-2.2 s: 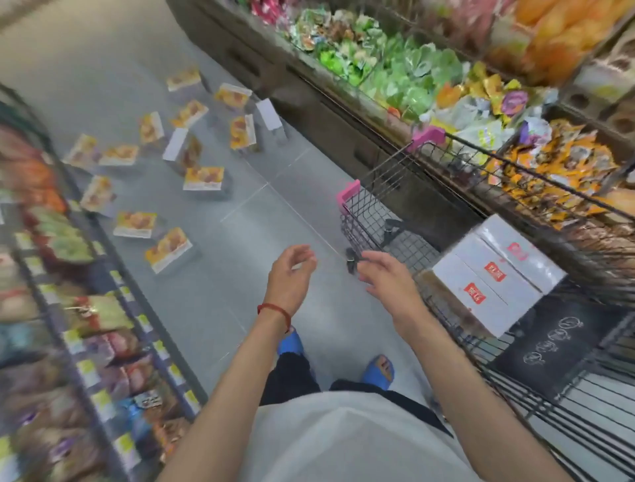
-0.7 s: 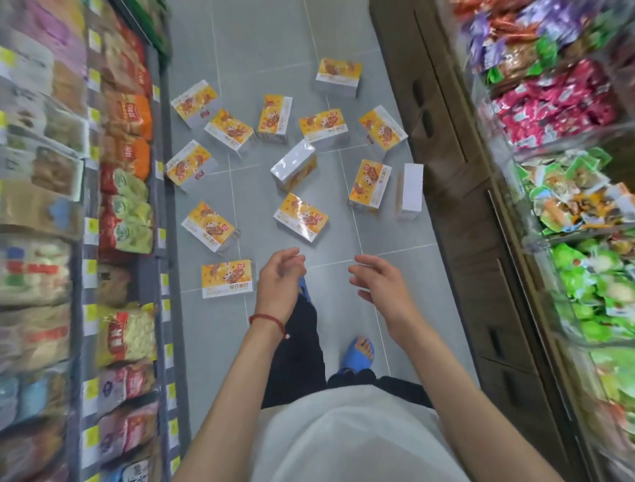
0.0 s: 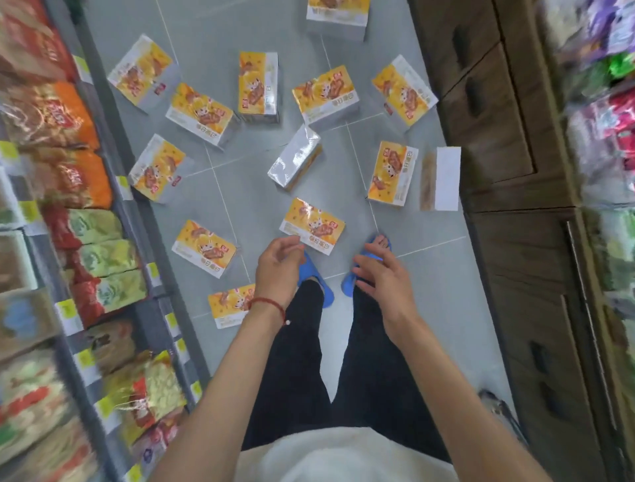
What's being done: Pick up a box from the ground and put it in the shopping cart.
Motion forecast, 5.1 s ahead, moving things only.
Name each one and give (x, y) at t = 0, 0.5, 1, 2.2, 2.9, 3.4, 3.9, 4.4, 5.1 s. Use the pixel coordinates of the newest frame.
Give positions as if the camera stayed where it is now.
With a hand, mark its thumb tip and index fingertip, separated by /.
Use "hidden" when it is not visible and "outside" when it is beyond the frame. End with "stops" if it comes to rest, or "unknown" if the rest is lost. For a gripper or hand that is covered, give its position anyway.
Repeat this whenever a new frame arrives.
yellow and white snack box: (313, 226) (313, 226) (315, 224) (344, 223) (390, 214) (425, 279) outside outside outside
left hand: (299, 248)/(303, 241) (306, 220)/(305, 221) (305, 199)/(294, 206) (314, 201)/(311, 198) (351, 196)/(324, 174) (403, 233)/(384, 192) (550, 446)/(558, 392) outside outside
right hand: (360, 260)/(362, 248) (342, 223)/(348, 221) (343, 218)/(345, 227) (363, 217)/(381, 214) (431, 215)/(473, 181) (467, 307)/(518, 298) outside outside outside

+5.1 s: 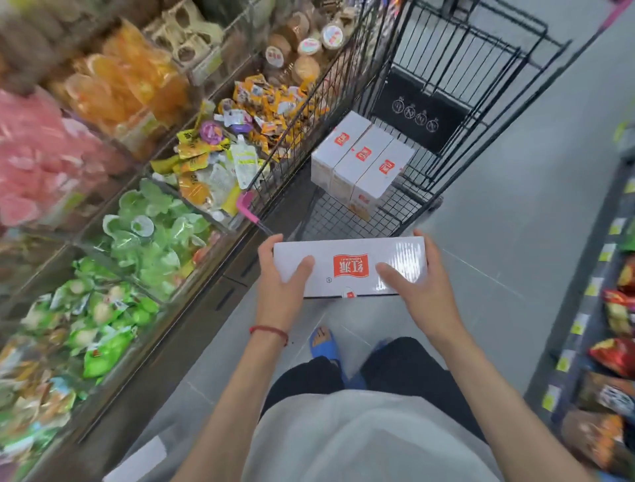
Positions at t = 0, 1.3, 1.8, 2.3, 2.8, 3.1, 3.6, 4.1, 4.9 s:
yellow and white snack box: (350, 266) (438, 121) (421, 156) (410, 182) (408, 192) (408, 193) (410, 180) stops
left hand: (308, 259)/(284, 237) (421, 115)/(390, 111) (406, 152)/(379, 159) (395, 183)/(372, 190) (395, 194)/(378, 199) (394, 198)/(378, 202) (393, 189)/(383, 184) (405, 181)/(397, 180) (491, 299)/(473, 298)
right hand: (380, 266)/(411, 232) (478, 98)/(478, 64) (447, 126)/(440, 104) (432, 156)/(419, 146) (432, 165)/(411, 153) (428, 167)/(409, 156) (435, 152)/(422, 148) (454, 145)/(441, 139) (485, 235)/(473, 234)

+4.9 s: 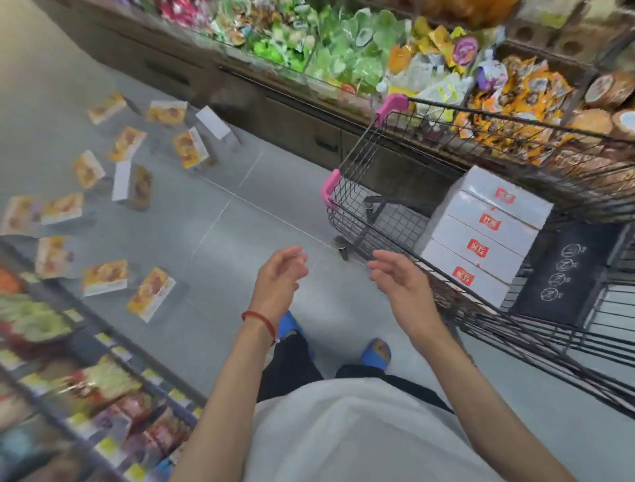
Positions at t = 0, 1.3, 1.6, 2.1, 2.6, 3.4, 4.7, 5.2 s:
yellow and white snack box: (217, 127) (217, 127) (217, 127) (217, 127) (217, 127) (217, 127) (217, 128) (191, 118)
left hand: (302, 262)/(304, 251) (90, 104)/(93, 97) (85, 79)/(89, 77) (86, 37)/(93, 39) (98, 25)/(104, 26) (127, 74)/(132, 77) (211, 107)/(209, 110) (183, 95)/(184, 97)
right hand: (374, 276)/(371, 257) (143, 86)/(135, 79) (134, 63)/(129, 57) (122, 35)/(124, 33) (125, 25)/(130, 28) (151, 85)/(152, 83) (231, 128)/(233, 135) (199, 116)/(208, 129)

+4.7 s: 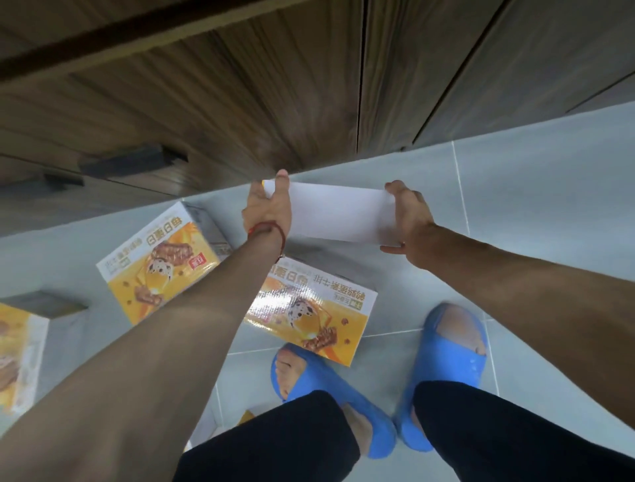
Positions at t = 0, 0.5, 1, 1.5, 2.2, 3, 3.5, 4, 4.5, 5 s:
yellow and white snack box: (335, 212) (369, 283) hidden hidden hidden hidden hidden hidden hidden hidden
left hand: (279, 170)/(261, 182) (251, 221)/(258, 225) unknown
right hand: (390, 185)/(391, 195) (467, 270)/(443, 263) unknown

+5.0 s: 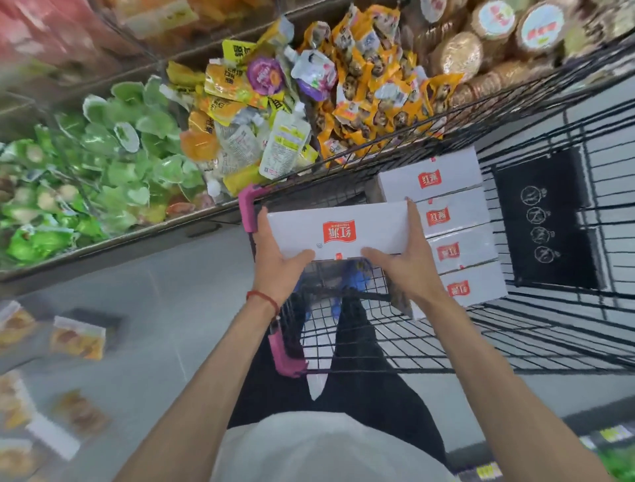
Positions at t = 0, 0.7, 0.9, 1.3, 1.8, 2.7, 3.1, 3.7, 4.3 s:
yellow and white snack box: (338, 232) (328, 207) (328, 205) (331, 206) (331, 206) (331, 206) (331, 206) hidden hidden
left hand: (310, 255)/(267, 211) (325, 228)/(281, 192) (322, 227)/(275, 198) (316, 228)/(272, 201) (282, 263)/(274, 234) outside outside outside outside
right hand: (362, 250)/(405, 199) (348, 219)/(377, 173) (348, 215)/(376, 173) (351, 223)/(347, 200) (317, 268)/(311, 246) outside outside outside outside

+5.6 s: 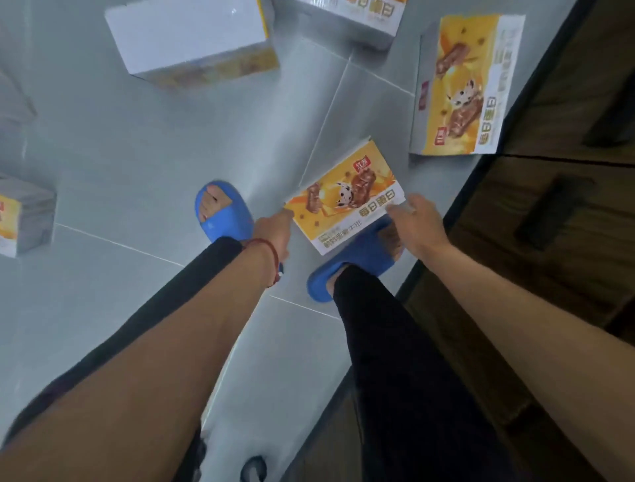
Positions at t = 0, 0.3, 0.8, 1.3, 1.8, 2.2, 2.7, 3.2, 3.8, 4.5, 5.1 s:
yellow and white snack box: (344, 196) (342, 195) (341, 199) (316, 257) hidden hidden hidden hidden outside outside outside
left hand: (291, 215)/(287, 221) (293, 193)/(315, 204) (286, 183)/(295, 193) (188, 230)/(201, 217) unknown
right hand: (387, 202)/(389, 209) (370, 158)/(378, 168) (375, 151)/(381, 178) (404, 272)/(435, 238) unknown

